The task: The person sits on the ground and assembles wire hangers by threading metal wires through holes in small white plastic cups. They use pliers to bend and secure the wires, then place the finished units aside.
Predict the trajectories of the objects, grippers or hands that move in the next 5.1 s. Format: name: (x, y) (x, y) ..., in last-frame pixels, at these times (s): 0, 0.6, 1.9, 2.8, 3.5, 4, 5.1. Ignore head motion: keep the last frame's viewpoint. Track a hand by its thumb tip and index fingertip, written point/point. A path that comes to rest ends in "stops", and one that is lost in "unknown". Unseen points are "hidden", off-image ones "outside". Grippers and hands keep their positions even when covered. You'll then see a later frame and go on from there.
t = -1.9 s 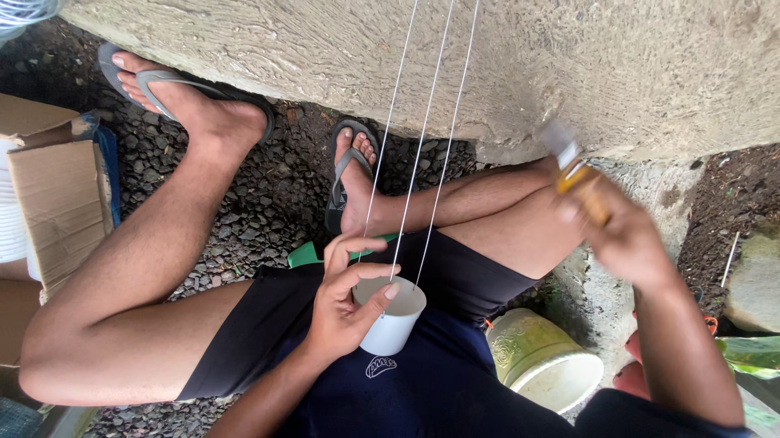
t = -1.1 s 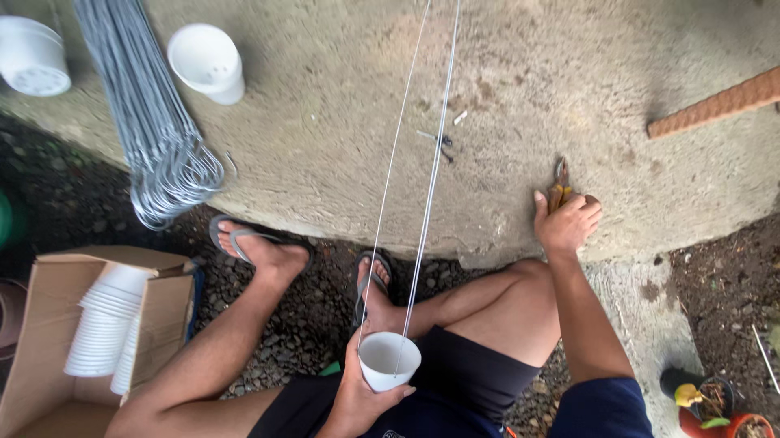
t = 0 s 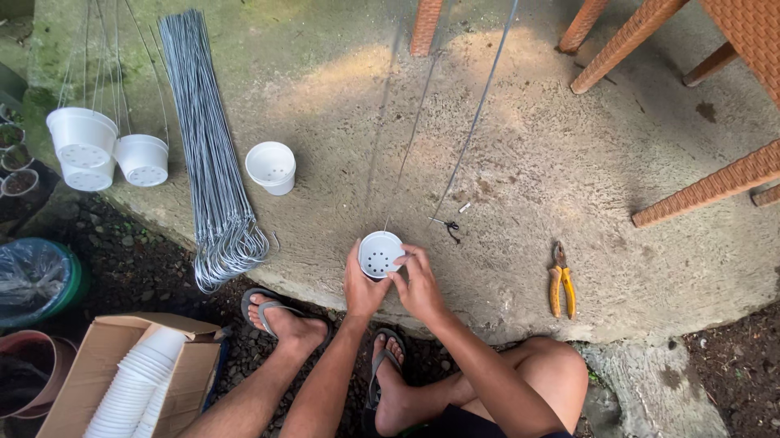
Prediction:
white plastic cup with wire hanger attached: (381, 255) (377, 250) (365, 286) (380, 302) (281, 317) (281, 300) (199, 165)
left hand: (396, 269)/(356, 231) (385, 260)/(357, 220) (383, 289)/(341, 221) (272, 320)/(262, 278) (246, 286)/(287, 279) (255, 303)/(281, 281) (299, 336)/(292, 320)
right hand: (387, 271)/(398, 256) (359, 268)/(389, 236) (360, 313)/(376, 275) (358, 309)/(405, 247) (288, 339)/(334, 287) (273, 320)/(315, 254) (194, 158)/(205, 161)

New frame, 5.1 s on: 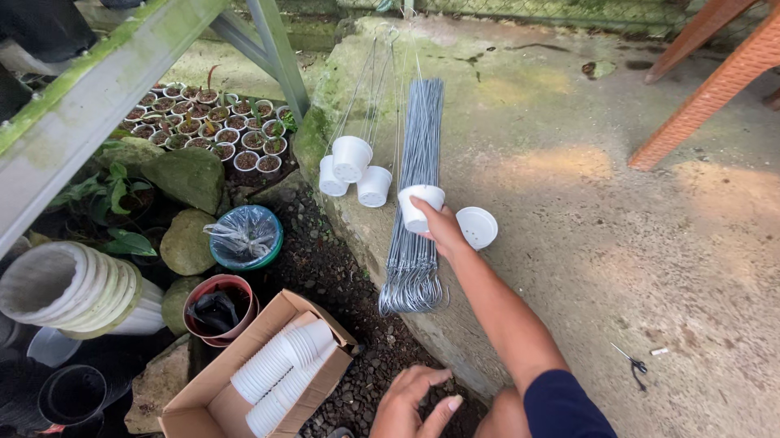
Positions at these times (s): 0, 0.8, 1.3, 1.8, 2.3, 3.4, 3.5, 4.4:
white plastic cup with wire hanger attached: (420, 207) (409, 186) stops
three-strand wire hanger with hook: hidden hidden hidden (442, 230) (444, 232) (443, 309) (445, 330) (533, 435)
left hand: (455, 402)/(446, 379) (471, 416)/(459, 388) outside/(508, 410) outside/(498, 420) outside/(480, 407) (449, 289)/(451, 289) (449, 281)/(451, 278) (462, 274)/(450, 260)
right hand: (411, 197)/(410, 198) (410, 176)/(418, 191) (450, 275)/(456, 273) (432, 304)/(437, 300) (443, 301)/(441, 298) outside outside (584, 355)/(573, 360)

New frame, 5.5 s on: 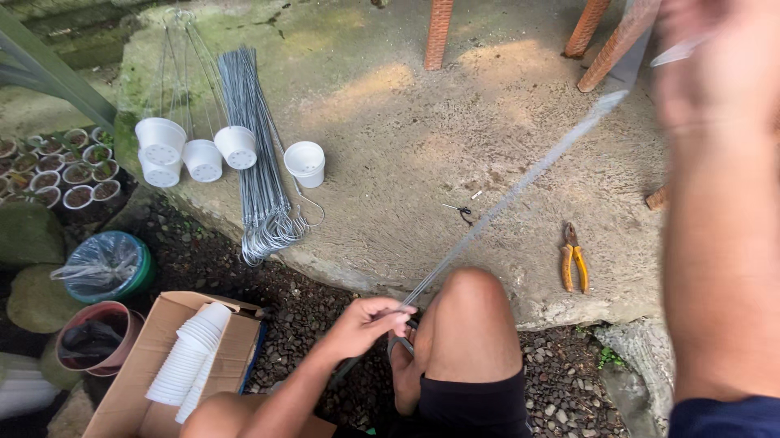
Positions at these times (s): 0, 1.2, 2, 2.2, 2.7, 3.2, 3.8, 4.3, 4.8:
three-strand wire hanger with hook: (500, 207) (302, 249) (230, 270) (194, 290) (219, 281) (208, 286) (202, 288) (201, 292) (193, 301)
left hand: (400, 316)/(410, 311) (288, 208)/(291, 180) (189, 208)/(187, 187) (187, 216)/(175, 187) (202, 237)/(189, 200) (178, 234)/(165, 208) (170, 228)/(154, 211) (175, 227)/(158, 214) (142, 219)/(120, 209)
right hand: outside (328, 275)/(320, 269) (286, 274)/(283, 270) (270, 283)/(270, 268) (252, 309)/(255, 302) (255, 302)/(263, 297) (253, 304)/(258, 287) (235, 310)/(238, 300) (229, 333)/(236, 331)

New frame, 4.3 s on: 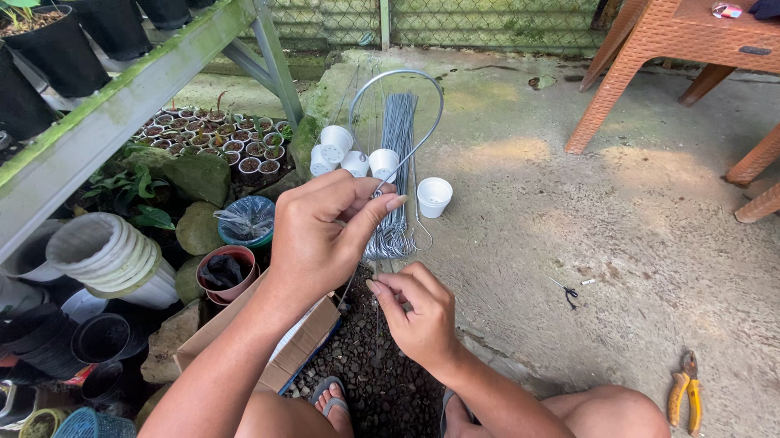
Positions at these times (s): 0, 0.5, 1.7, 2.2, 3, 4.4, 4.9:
three-strand wire hanger with hook: (370, 258) (365, 262) (372, 228) (364, 227) (376, 243) (381, 239) (447, 210)
left hand: (393, 202)/(385, 190) (375, 189)/(367, 178) (363, 164)/(375, 150) (356, 162)/(368, 163) (370, 192)/(385, 179) (378, 185)/(394, 172) (437, 185)/(455, 155)
right hand: (374, 284)/(379, 278) (364, 300)/(371, 301) (397, 279)/(393, 277) (402, 287)/(398, 286) (377, 267)/(381, 252) (401, 344)/(405, 306) (451, 361)/(436, 343)

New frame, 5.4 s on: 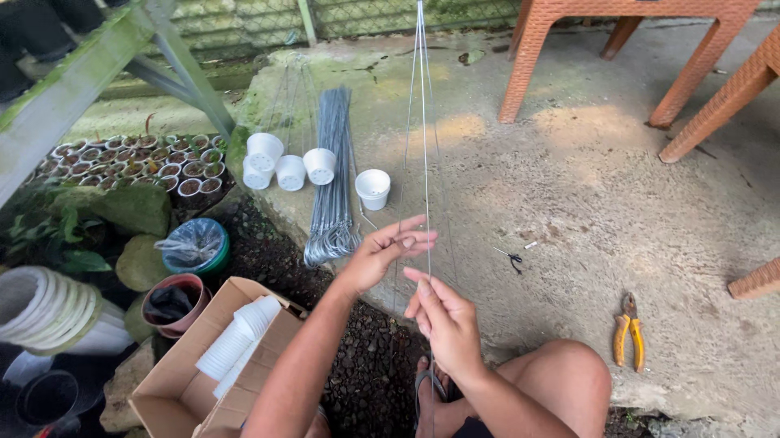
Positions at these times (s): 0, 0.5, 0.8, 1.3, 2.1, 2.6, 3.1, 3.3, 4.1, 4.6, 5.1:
yellow-handled pliers: (629, 330) (629, 330) (629, 330) (629, 330) (650, 342) (673, 344) (523, 423) (497, 426) (490, 428) stops
three-strand wire hanger with hook: (425, 201) (448, 234) (445, 245) (442, 238) (440, 265) (440, 271) (440, 280) stops
left hand: (410, 239)/(422, 214) (420, 265)/(423, 251) (424, 284)/(421, 267) (439, 335)/(452, 341) (433, 367)/(445, 363) (434, 373)/(445, 365) (435, 377)/(443, 377) stops
right hand: (425, 286)/(407, 271) (448, 224)/(439, 216) (441, 208)/(434, 205) (432, 201)/(426, 201) (629, 348)/(671, 344) (675, 360)/(669, 350) outside/(531, 436) outside/(503, 433) outside/(505, 436) stops

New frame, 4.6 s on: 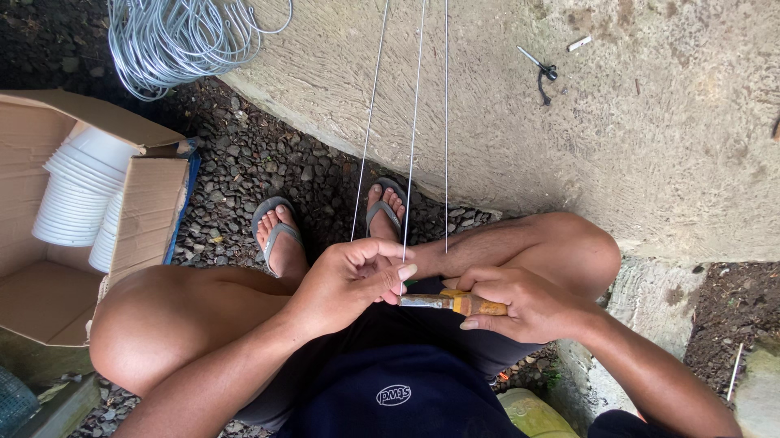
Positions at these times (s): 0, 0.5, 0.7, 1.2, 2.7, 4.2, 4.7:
yellow-handled pliers: (458, 303) (457, 301) (455, 300) (449, 300) (440, 288) (437, 313) (440, 321)
three-strand wire hanger with hook: (414, 122) (414, 120) (413, 120) (417, 119) (391, 113) (408, 123) (404, 126)
left hand: (405, 272)/(411, 261) (404, 271)/(407, 266) (404, 271)/(406, 267) (405, 271)/(406, 269) (382, 263)/(389, 263) (394, 286)/(396, 289) (392, 288)/(395, 291)
right hand: (468, 332)/(475, 317) (464, 328)/(471, 314) (459, 321)/(455, 291) (463, 312)/(451, 287) (452, 312)/(466, 292) (455, 341)/(442, 336) (453, 342)/(442, 344)

